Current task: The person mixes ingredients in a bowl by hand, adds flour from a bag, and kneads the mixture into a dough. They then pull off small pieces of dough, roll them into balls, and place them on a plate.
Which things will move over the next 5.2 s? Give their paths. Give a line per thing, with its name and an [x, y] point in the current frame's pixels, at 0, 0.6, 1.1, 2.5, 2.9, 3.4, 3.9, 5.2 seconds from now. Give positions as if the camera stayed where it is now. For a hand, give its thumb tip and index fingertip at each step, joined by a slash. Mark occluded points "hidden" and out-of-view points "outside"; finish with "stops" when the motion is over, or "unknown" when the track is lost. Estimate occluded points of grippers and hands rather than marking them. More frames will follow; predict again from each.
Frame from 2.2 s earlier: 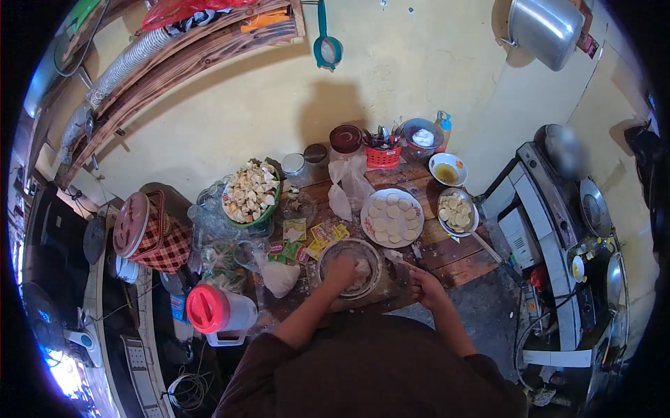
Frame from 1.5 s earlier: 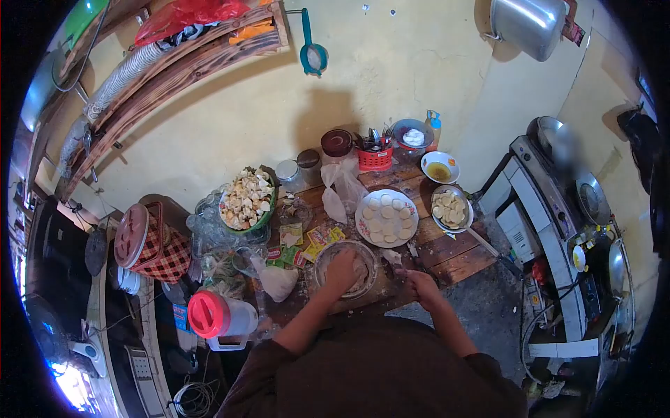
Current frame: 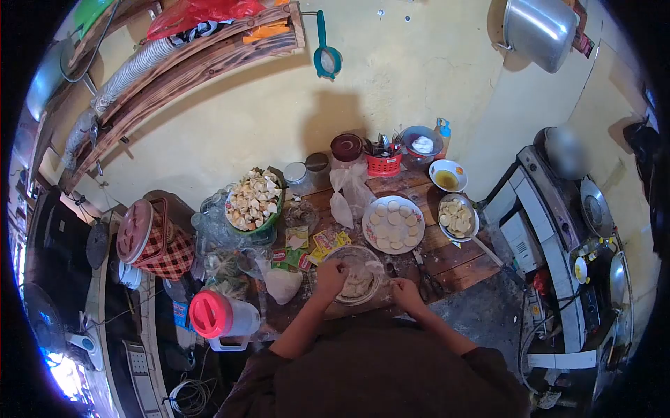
metal spoon: [383, 276] [378, 281] [376, 281] [371, 277] [370, 276] [382, 269] [382, 271] [373, 274]
left hand: [351, 274]/[345, 265] [368, 281]/[369, 274] [363, 282]/[362, 272] [362, 266]/[358, 271] [362, 269]/[358, 269] [352, 271]/[347, 265] [353, 273]/[354, 266] [365, 276]/[359, 266]

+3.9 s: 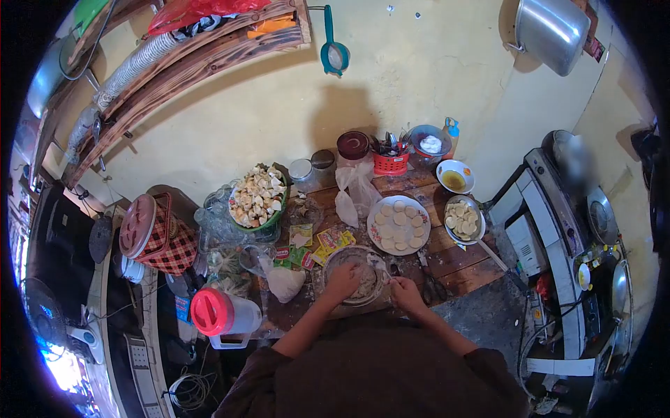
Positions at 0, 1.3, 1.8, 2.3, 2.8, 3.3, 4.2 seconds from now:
metal spoon: [385, 273] [377, 277] [373, 279] [379, 273] [377, 270] [371, 278] [377, 272]
left hand: [356, 274]/[357, 267] [368, 278]/[363, 267] [364, 267]/[361, 273] [362, 287]/[361, 280] [354, 279]/[349, 276] [357, 259]/[364, 259] [355, 271]/[353, 263]
right hand: [392, 279]/[384, 285] [385, 279]/[383, 289] [378, 286]/[376, 291] [387, 276]/[385, 281] [388, 279]/[387, 280] [379, 286]/[378, 283] [383, 282]/[382, 280]

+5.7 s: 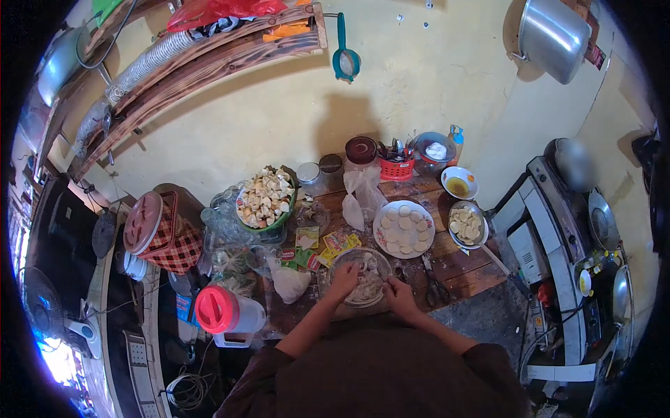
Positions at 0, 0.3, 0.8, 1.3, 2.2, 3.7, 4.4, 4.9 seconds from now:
metal spoon: [379, 276] [378, 277] [375, 276] [374, 279] [381, 278] [380, 280] [412, 280] [420, 287]
left hand: [361, 267]/[360, 265] [363, 264]/[366, 268] [372, 274]/[374, 275] [366, 270]/[372, 276] [353, 273]/[356, 270] [360, 269]/[359, 266] [362, 286]/[365, 276] [382, 294]/[372, 281]
right hand: [386, 284]/[386, 283] [385, 286]/[385, 284] [381, 285]/[383, 284] [380, 287]/[380, 284] [387, 283]/[388, 282] [389, 289]/[389, 283] [415, 282]/[419, 273] [385, 288]/[386, 274]

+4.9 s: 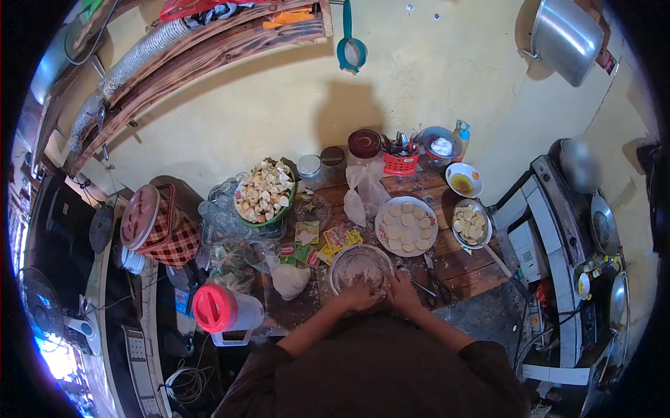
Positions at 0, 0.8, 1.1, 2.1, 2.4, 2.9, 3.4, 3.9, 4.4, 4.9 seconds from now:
lump of dough: [367, 280] [372, 282] [371, 278] [346, 285] [342, 278] [360, 272] [355, 277] [346, 282] [344, 276] [338, 268]
left hand: [383, 294]/[373, 279] [361, 282]/[358, 281] [370, 292]/[360, 282] [341, 277]/[335, 260] [328, 274]/[321, 254] [331, 273]/[327, 252] stops
right hand: [386, 288]/[388, 273] [389, 290]/[397, 271] [399, 291]/[406, 275] [354, 292]/[360, 269] [343, 288]/[341, 270] [377, 288]/[374, 285] [365, 276]/[366, 277] [353, 284]/[349, 281] [358, 276]/[354, 274] [352, 269]/[350, 262]

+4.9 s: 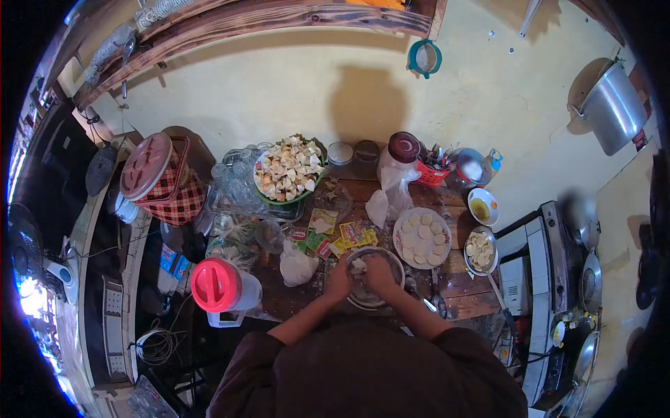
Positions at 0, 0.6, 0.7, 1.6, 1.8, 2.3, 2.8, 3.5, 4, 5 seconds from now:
lump of dough: [359, 270] [365, 278] [364, 279] [369, 284] [366, 285] [367, 278] [365, 275] [366, 280] [371, 282] [371, 274]
right hand: [365, 270]/[364, 262] [372, 276]/[367, 272] [370, 276]/[369, 269] [380, 294]/[378, 290] [376, 285]/[374, 277] [366, 282]/[362, 275] [366, 295]/[361, 280] [361, 282]/[360, 271] [380, 302]/[378, 295] [379, 281]/[372, 271]

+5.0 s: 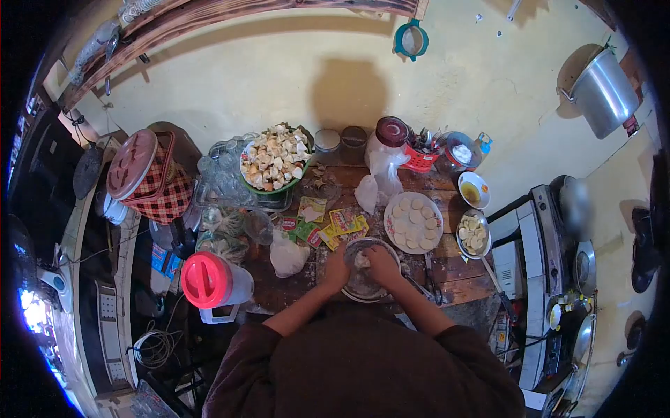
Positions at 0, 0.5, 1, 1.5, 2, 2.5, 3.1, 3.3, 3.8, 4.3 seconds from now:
lump of dough: [363, 261] [362, 273] [361, 264] [358, 270] [360, 275] [365, 277] [359, 272] [357, 261] [359, 271] [360, 264]
right hand: [372, 268]/[364, 258] [353, 278]/[358, 263] [370, 278]/[367, 267] [358, 280]/[360, 266] [365, 282]/[369, 271] [373, 280]/[367, 268] [362, 275]/[364, 264] [364, 267]/[365, 257] [352, 280]/[351, 268] [373, 268]/[372, 260]

